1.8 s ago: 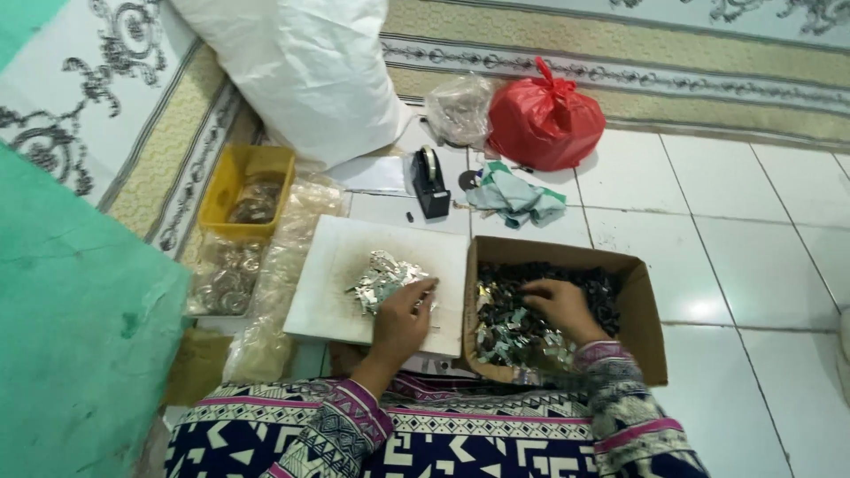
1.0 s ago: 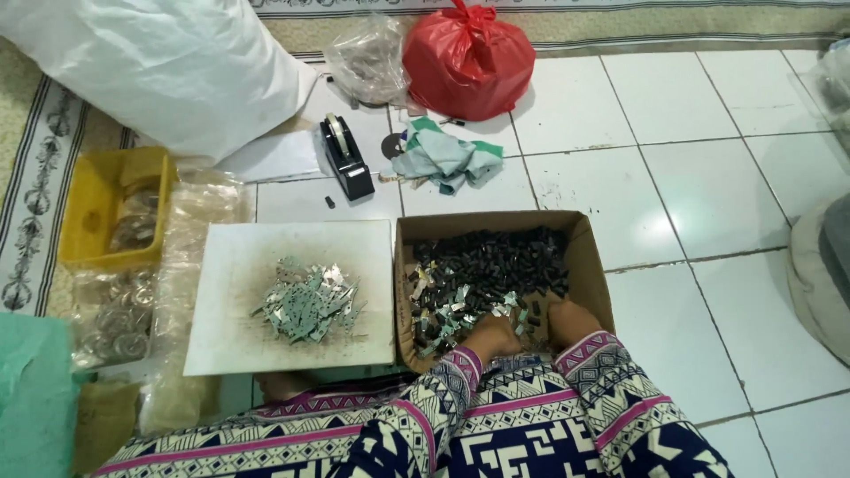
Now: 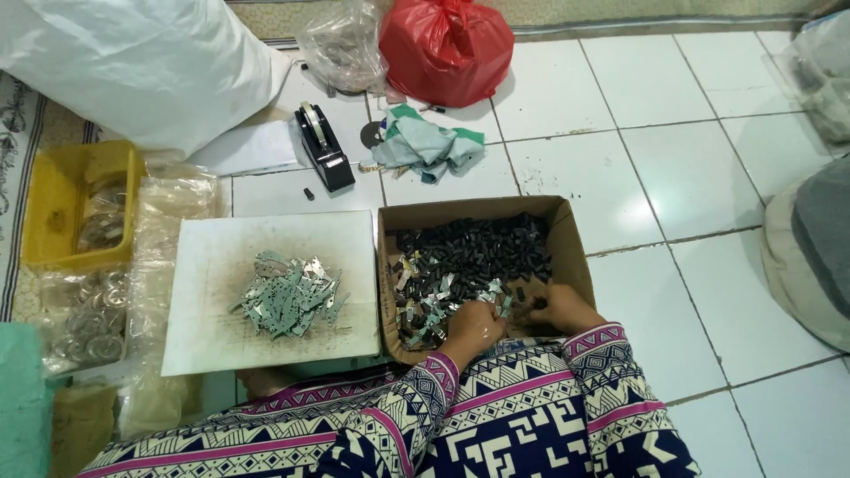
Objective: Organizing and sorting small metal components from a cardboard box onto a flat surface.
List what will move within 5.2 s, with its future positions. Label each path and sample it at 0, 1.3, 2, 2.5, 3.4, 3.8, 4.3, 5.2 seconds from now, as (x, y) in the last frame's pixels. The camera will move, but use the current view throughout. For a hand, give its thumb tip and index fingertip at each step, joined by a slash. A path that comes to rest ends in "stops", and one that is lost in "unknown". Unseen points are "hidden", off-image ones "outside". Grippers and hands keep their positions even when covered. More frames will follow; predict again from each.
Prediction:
handful of flat metal pieces: (494, 303) (420, 306) (353, 304) (278, 296) hidden hidden hidden hidden
left hand: (498, 324)/(495, 326) (398, 299)/(408, 287) (351, 307)/(336, 279) (255, 280)/(254, 267) (466, 312)/(471, 303) (499, 320)/(490, 321) (508, 329)/(505, 324) (508, 330)/(513, 329)
right hand: (533, 320)/(532, 311) (432, 306)/(430, 307) (364, 298)/(367, 306) (289, 286)/(293, 279) (537, 319)/(535, 312) (543, 321)/(539, 311) (528, 329)/(527, 320) (519, 328)/(524, 327)

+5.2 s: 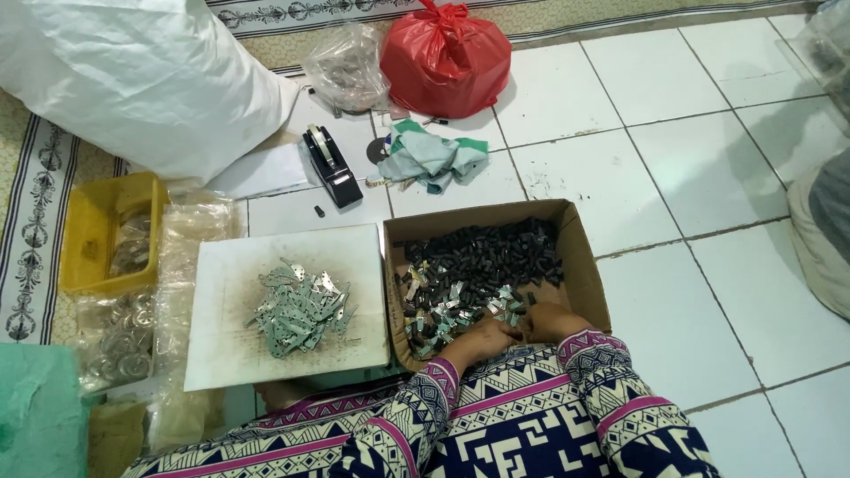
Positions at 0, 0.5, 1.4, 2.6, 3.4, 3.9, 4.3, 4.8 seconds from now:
left hand: (513, 342)/(520, 340) (506, 341)/(506, 342) (516, 339)/(511, 342) (512, 339)/(497, 337) (503, 334)/(502, 332) (477, 312)/(481, 312) (512, 371)/(513, 372) (517, 404)/(518, 397)
right hand: (527, 339)/(533, 338) (547, 318)/(552, 321) (527, 330)/(536, 322) (542, 317)/(542, 318) (533, 328)/(544, 308) (538, 318)/(542, 314) (552, 323)/(555, 319) (525, 337)/(541, 324)

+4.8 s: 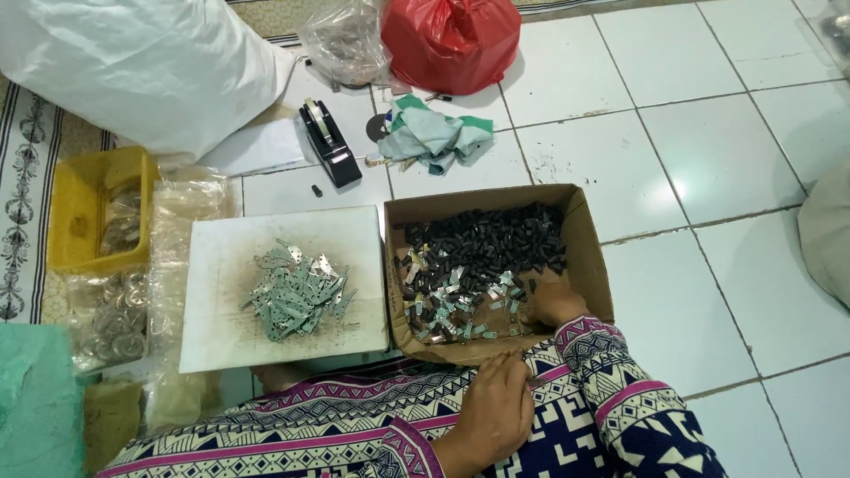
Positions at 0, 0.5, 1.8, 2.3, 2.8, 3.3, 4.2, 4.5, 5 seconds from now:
left hand: (526, 389)/(527, 382) (491, 325)/(495, 319) (481, 365)/(496, 356) (491, 394)/(499, 374) (492, 392)/(499, 374) (491, 393)/(498, 373) (491, 396)/(502, 368) (492, 392)/(502, 368) (485, 381)/(492, 375)
right hand: (530, 321)/(545, 308) (527, 314)/(531, 309) (544, 328)/(548, 326) (494, 317)/(474, 302) (461, 330)/(448, 307) (461, 347)/(440, 327) (449, 338)/(444, 311) (455, 321)/(455, 302) (523, 321)/(538, 335)

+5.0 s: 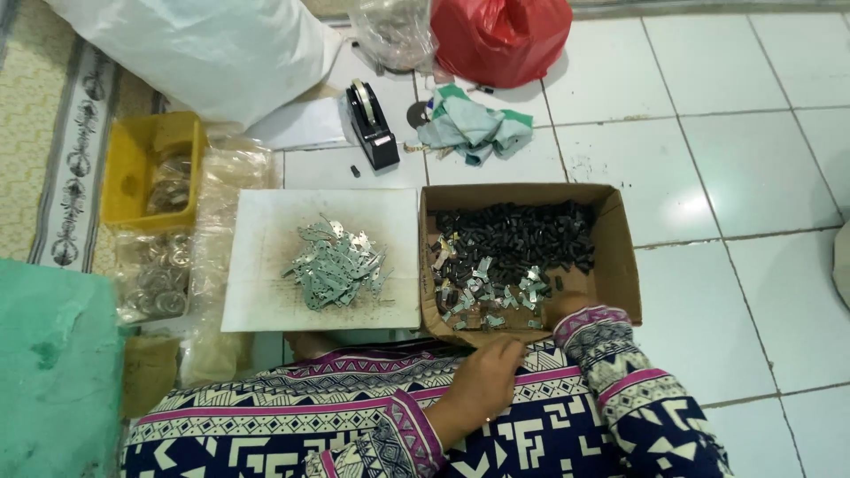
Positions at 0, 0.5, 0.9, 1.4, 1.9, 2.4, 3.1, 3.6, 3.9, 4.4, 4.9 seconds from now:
small clear plastic bag: hidden hidden hidden hidden hidden hidden hidden hidden hidden (209, 275) (232, 274)
few small metal pieces: hidden (370, 291) (329, 296) hidden hidden hidden hidden hidden hidden hidden hidden
left hand: (509, 365)/(517, 360) (385, 302)/(378, 295) (339, 311)/(329, 288) (293, 254)/(296, 236) (184, 271)/(172, 271) (203, 296)/(195, 287) (187, 299)/(197, 296) (195, 301)/(208, 302) (169, 297)/(174, 294) (190, 305)/(178, 303) (211, 304)/(175, 253)
right hand: (545, 314)/(558, 328) (464, 287)/(463, 277) (342, 307)/(352, 291) (345, 263)/(341, 248) (328, 269)/(319, 255) (197, 311)/(190, 306) (221, 277)/(226, 277) (207, 289)/(214, 281) (183, 293)/(196, 284) (230, 255)/(256, 203) (276, 280)/(259, 260)

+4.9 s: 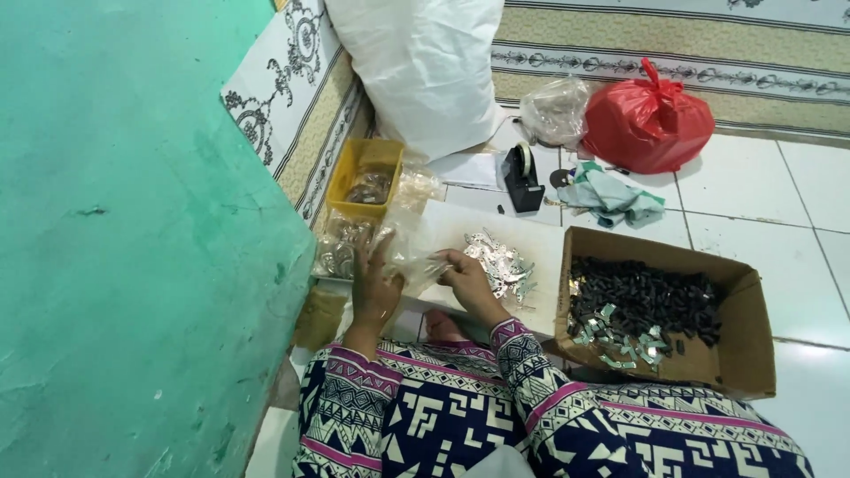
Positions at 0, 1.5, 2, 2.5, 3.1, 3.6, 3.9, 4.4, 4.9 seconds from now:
small clear plastic bag: (416, 258) (489, 288) (486, 298) (488, 294) (493, 299) (478, 318) (479, 322) (476, 304) (465, 290)
left hand: (399, 274)/(394, 229) (401, 256)/(374, 232) (496, 296)/(477, 301) (464, 330)/(458, 327) (487, 339)/(480, 318) (472, 325)/(467, 317) (474, 329)/(462, 306) (475, 346)/(487, 340) (447, 311)/(462, 301)
right hand: (439, 274)/(430, 255) (527, 277)/(530, 267) (491, 331)/(503, 286) (498, 333)/(508, 330) (509, 328)/(511, 301) (486, 339)/(482, 323) (490, 322)/(485, 323) (495, 325)/(496, 285) (479, 299)/(466, 306)

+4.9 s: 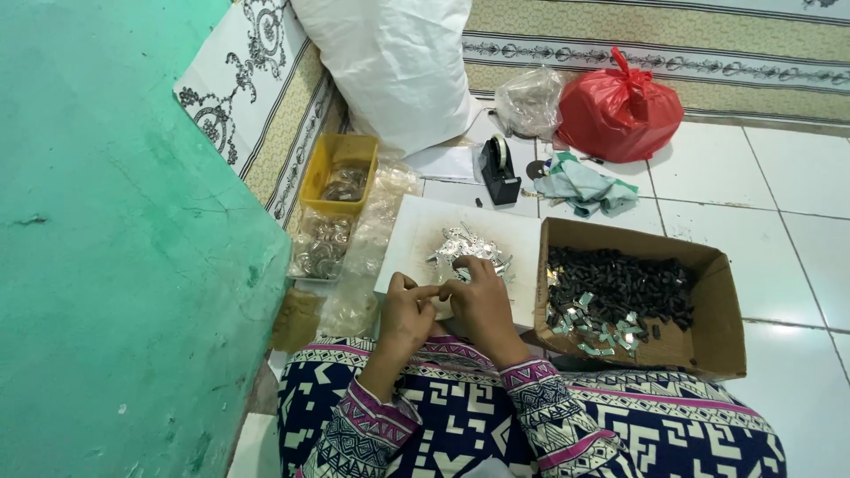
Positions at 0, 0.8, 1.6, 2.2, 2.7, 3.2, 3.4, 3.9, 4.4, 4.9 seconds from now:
small clear plastic bag: (442, 284) (433, 264) (427, 261) (424, 256) (422, 257) (405, 264) (429, 261) stops
small bunch of silver metal plates: hidden hidden (479, 265) (455, 263) (440, 262) hidden hidden hidden hidden hidden
left hand: (425, 306)/(439, 295) (434, 280)/(429, 262) (437, 282)/(435, 260) (439, 277)/(432, 249) (432, 280)/(429, 248) (417, 273)/(403, 238) (428, 278)/(418, 246) (431, 278)/(424, 247) stops
right hand: (456, 292)/(443, 300) (471, 289)/(464, 261) (487, 261)/(488, 254) (469, 271)/(471, 259) (449, 267)/(450, 247) (477, 285)/(476, 257) (477, 277)/(471, 267) (470, 276)/(463, 263) (475, 267)/(469, 261) (452, 277)/(444, 265)

